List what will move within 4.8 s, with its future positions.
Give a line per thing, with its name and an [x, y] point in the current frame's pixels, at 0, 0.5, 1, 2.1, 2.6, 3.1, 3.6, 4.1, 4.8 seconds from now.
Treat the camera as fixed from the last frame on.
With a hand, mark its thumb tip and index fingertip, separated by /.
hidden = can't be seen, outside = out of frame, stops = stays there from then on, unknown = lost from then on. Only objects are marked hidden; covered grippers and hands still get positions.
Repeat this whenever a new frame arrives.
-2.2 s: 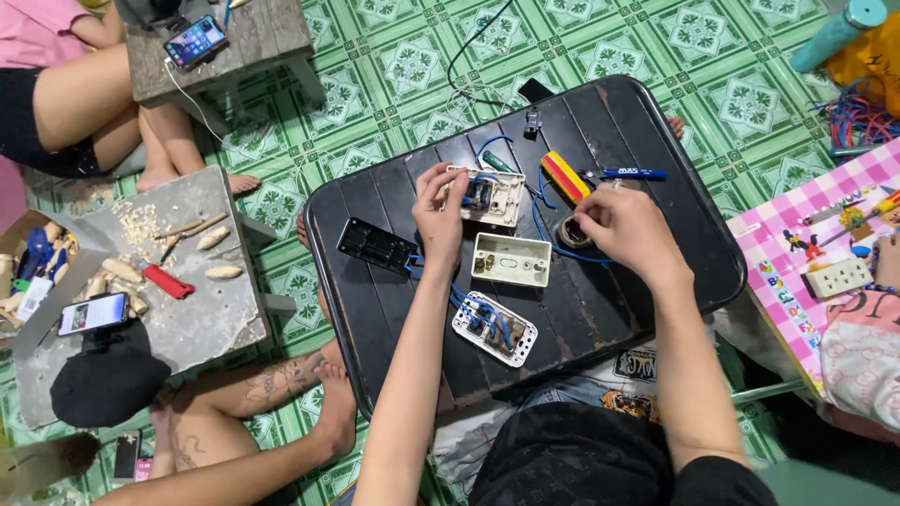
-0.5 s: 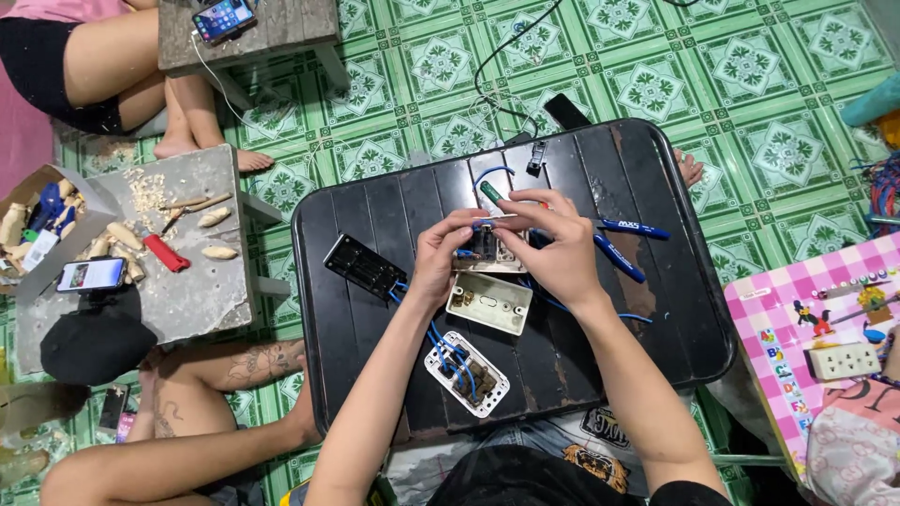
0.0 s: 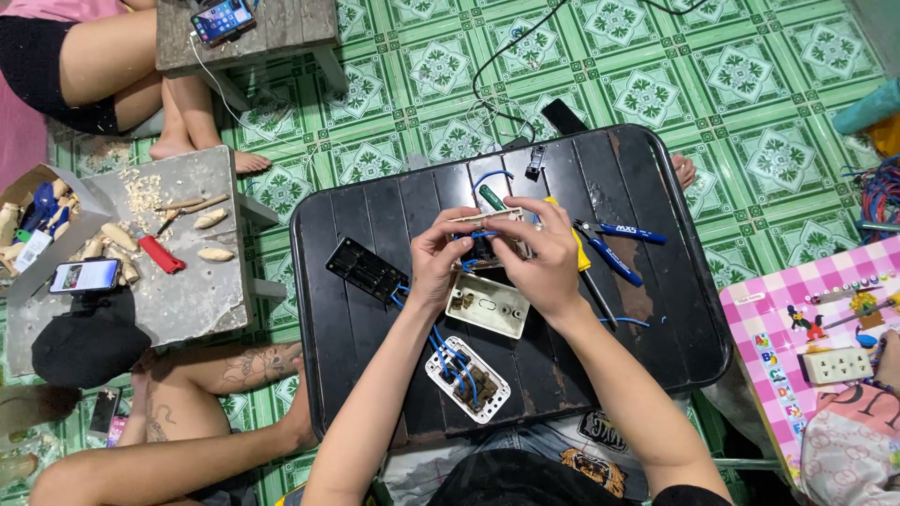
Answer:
cream switch plate with short blue wires: [492, 242] [492, 245] [492, 243] [484, 243] [462, 233] [469, 239] [480, 242] [482, 245] [457, 227]
large yellow and red screwdriver: [581, 257] [581, 257] [581, 257] [581, 257] [572, 255] [586, 196] [606, 203] [580, 206] [576, 261]
left hand: [475, 240]/[476, 228] [470, 240]/[474, 228] [470, 243]/[475, 229] [461, 235]/[474, 223] [435, 227]/[451, 208] [444, 228]/[465, 217] [453, 235]/[475, 231] [456, 233]/[479, 224] [429, 224]/[449, 213]
right hand: [493, 233]/[488, 223] [489, 231]/[482, 211] [486, 235]/[485, 214] [492, 239]/[492, 208] [545, 221]/[567, 215] [569, 195]/[589, 168] [660, 189]/[735, 157] [621, 199]/[700, 166] [560, 231]/[561, 200]

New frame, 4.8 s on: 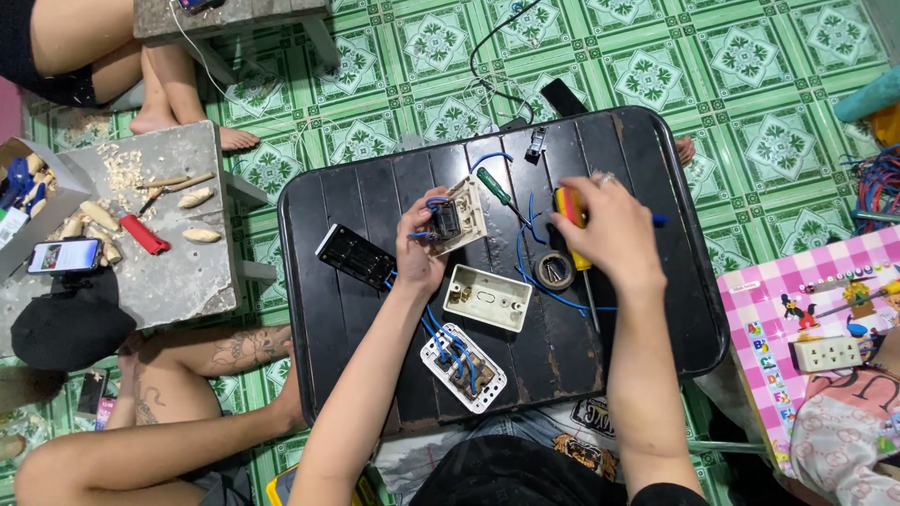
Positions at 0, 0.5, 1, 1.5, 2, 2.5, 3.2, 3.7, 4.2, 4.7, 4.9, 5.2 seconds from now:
cream switch plate with short blue wires: [456, 216] [470, 230] [471, 231] [484, 242] stops
large yellow and red screwdriver: [581, 256] [554, 243] stops
small green screwdriver: [505, 198] [496, 195] [597, 160] [527, 200] [509, 209] [501, 213] [506, 209] [506, 210] [503, 209] [504, 206] [496, 212] [498, 211]
left hand: [427, 213]/[447, 201] [439, 224]/[465, 210] [442, 223]/[469, 211] [458, 231]/[483, 218] stops
right hand: [561, 222]/[562, 190] [513, 221]/[506, 194] [579, 181]/[642, 127] [526, 209]/[585, 154] [521, 211]/[551, 168] [519, 206]/[556, 168] [518, 204]/[556, 169] [519, 205]/[558, 172] [527, 202]/[553, 167] [529, 196]/[552, 165] stops

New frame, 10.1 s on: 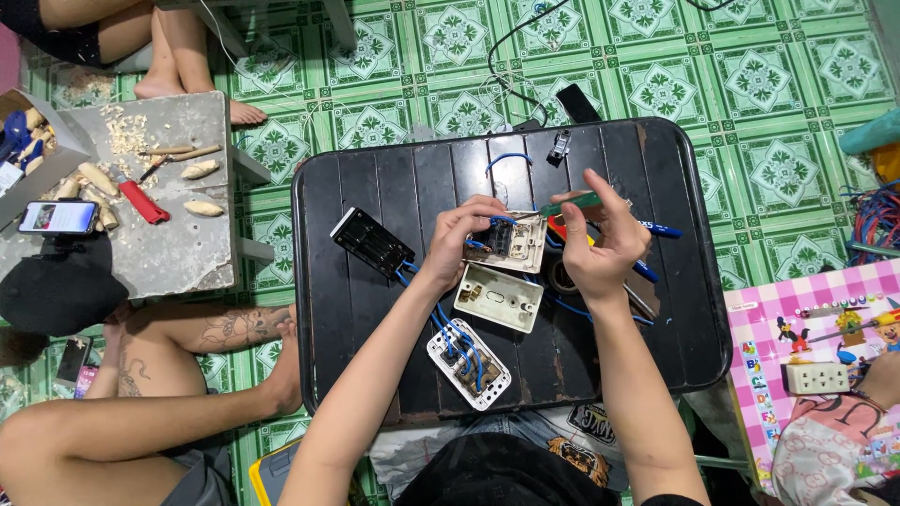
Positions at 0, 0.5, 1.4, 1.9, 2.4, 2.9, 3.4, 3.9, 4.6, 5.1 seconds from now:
right hand: [567, 199]/[588, 170] [569, 199]/[587, 170] [561, 201]/[577, 174] [560, 204]/[574, 178] [557, 202]/[575, 169] [557, 206]/[574, 175] [564, 203]/[578, 175] [573, 202]/[580, 175] [576, 208]/[578, 183] [561, 213]/[569, 191]

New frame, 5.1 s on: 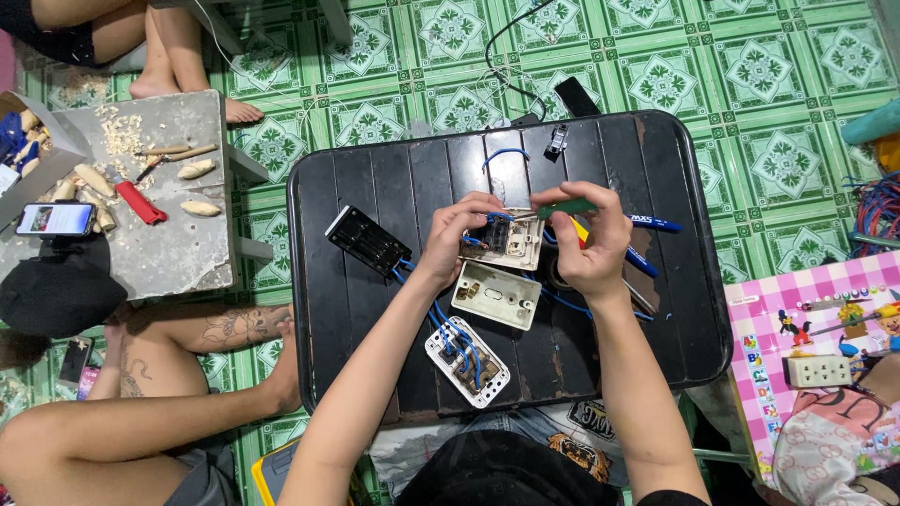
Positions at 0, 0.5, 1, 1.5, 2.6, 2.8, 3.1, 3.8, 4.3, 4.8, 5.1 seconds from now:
right hand: [557, 208]/[564, 186] [564, 202]/[566, 170] [561, 201]/[567, 168] [554, 200]/[570, 159] [567, 192]/[581, 152] [567, 192]/[580, 153] [569, 190]/[584, 150] [572, 193]/[575, 167] [574, 191]/[571, 168] [563, 195]/[568, 172] [559, 196]/[565, 175]

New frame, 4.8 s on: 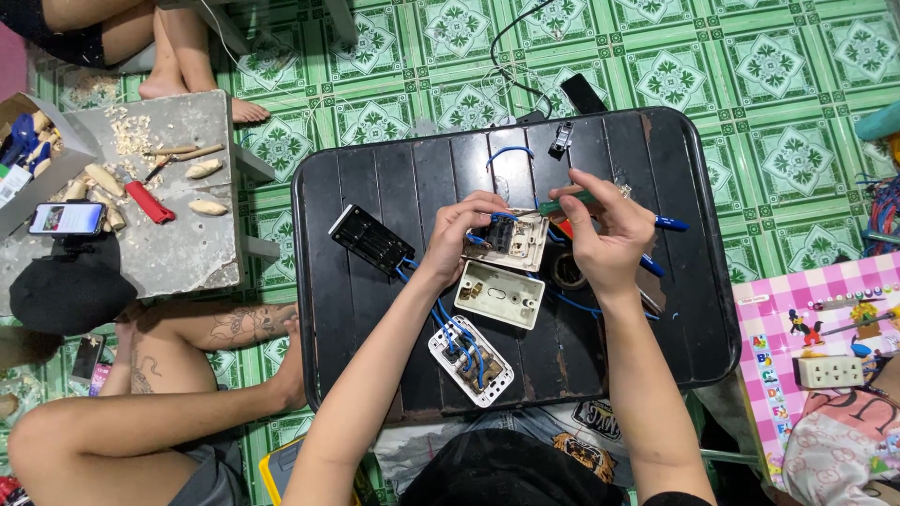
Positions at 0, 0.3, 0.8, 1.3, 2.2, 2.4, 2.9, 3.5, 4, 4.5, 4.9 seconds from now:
right hand: [566, 193]/[571, 170] [562, 194]/[568, 173] [555, 198]/[566, 165] [552, 200]/[563, 180] [549, 203]/[571, 171] [545, 209]/[559, 179] [564, 196]/[576, 166] [570, 197]/[581, 166] [557, 200]/[577, 173] stops

